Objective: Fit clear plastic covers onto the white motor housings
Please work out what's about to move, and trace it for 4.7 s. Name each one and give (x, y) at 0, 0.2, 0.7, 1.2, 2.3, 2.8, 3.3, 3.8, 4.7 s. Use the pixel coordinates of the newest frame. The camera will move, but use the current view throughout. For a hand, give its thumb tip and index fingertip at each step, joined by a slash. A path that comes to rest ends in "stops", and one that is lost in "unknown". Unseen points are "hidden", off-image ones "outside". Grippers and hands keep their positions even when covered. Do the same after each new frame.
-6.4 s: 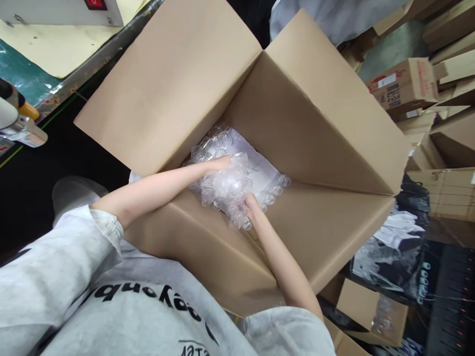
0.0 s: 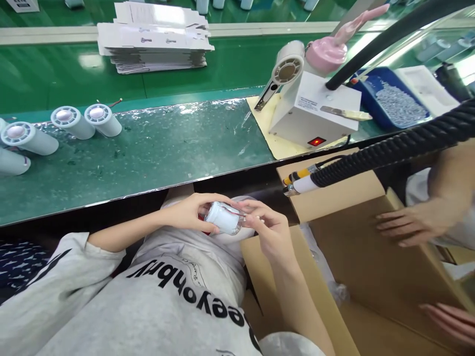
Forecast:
pale motor housing with wires: (222, 217) (222, 214) (221, 222) (221, 223) (285, 199) (285, 231) (271, 227) (248, 214) (228, 210)
clear plastic cover: (234, 221) (235, 220) (238, 227) (237, 227) (271, 207) (368, 352) hidden hidden hidden
left hand: (221, 234)/(236, 206) (222, 229)/(233, 201) (215, 245)/(241, 207) (214, 244)/(239, 209) (279, 195)/(275, 181) (258, 231)/(259, 216) (249, 229)/(250, 212) (239, 195)/(232, 201) (232, 223)/(237, 204)
right hand: (239, 217)/(241, 225) (226, 233)/(228, 216) (229, 241)/(235, 218) (237, 230)/(234, 214) (286, 209)/(274, 201) outside outside unknown

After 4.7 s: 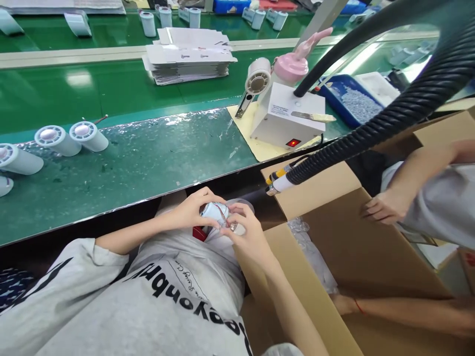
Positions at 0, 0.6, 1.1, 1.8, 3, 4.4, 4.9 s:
pale motor housing with wires: (215, 214) (219, 219) (219, 229) (224, 218) (258, 201) (195, 222) (220, 223)
clear plastic cover: (232, 222) (233, 226) (233, 233) (237, 227) (262, 213) hidden hidden
left hand: (222, 227)/(226, 208) (219, 236)/(230, 208) (214, 249)/(234, 217) (219, 234)/(233, 199) (262, 204)/(260, 192) (201, 206)/(200, 212) (232, 207)/(227, 214)
right hand: (220, 224)/(225, 228) (226, 234)/(227, 222) (231, 238)/(231, 223) (242, 226)/(237, 214) (268, 212)/(263, 206) (286, 228)/(288, 228) (322, 259)/(339, 271)

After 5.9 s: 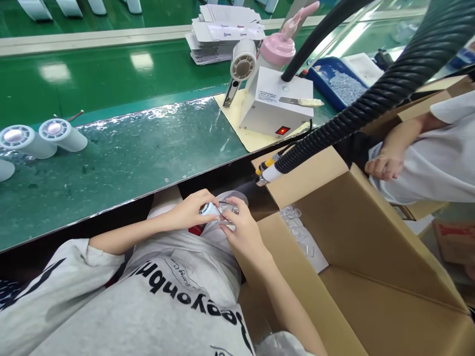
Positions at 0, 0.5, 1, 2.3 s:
pale motor housing with wires: (211, 211) (219, 215) (219, 224) (220, 228)
clear plastic cover: (228, 215) (230, 219) (232, 230) (234, 233)
left hand: (219, 219)/(220, 209) (217, 228)/(227, 203) (214, 245)/(234, 209) (211, 250)/(234, 214)
right hand: (220, 219)/(218, 218) (233, 217)/(233, 222) (225, 242)/(230, 221) (240, 215)/(225, 224)

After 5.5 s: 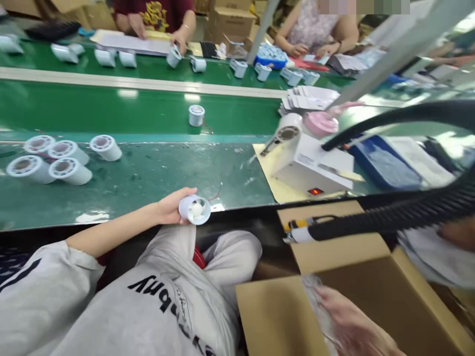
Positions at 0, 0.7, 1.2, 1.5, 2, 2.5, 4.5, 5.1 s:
pale motor housing with wires: (194, 209) (233, 251) (235, 251) (234, 257) (235, 263) (234, 266) hidden (210, 120)
clear plastic cover: hidden (244, 256) (244, 260) (245, 266) (245, 270) (245, 273) hidden hidden
left hand: (200, 186)/(205, 210) (229, 270)/(239, 243) (230, 263)/(242, 237) (223, 276)/(248, 244) (221, 282)/(249, 250) (219, 284)/(251, 252) unknown
right hand: (308, 298)/(303, 284) (244, 253)/(240, 265) (234, 266)/(236, 252) (233, 276)/(240, 254) (241, 277)/(244, 253) (250, 265)/(241, 257) (325, 274)/(324, 276) unknown

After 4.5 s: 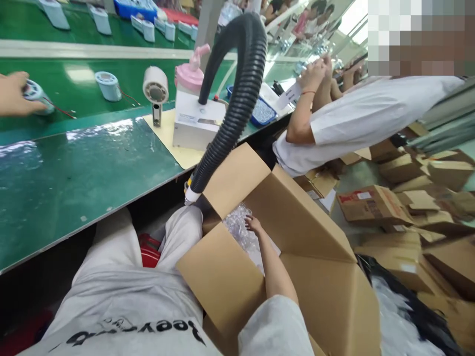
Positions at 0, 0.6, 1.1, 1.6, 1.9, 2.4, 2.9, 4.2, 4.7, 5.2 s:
pale motor housing with wires: hidden outside (64, 220) (133, 241) (145, 246) (147, 248) (151, 241) (156, 256) (155, 259) (154, 261)
clear plastic cover: hidden hidden (167, 251) (150, 246) (152, 253) (156, 255) (166, 248) (168, 261) (163, 266) (163, 269)

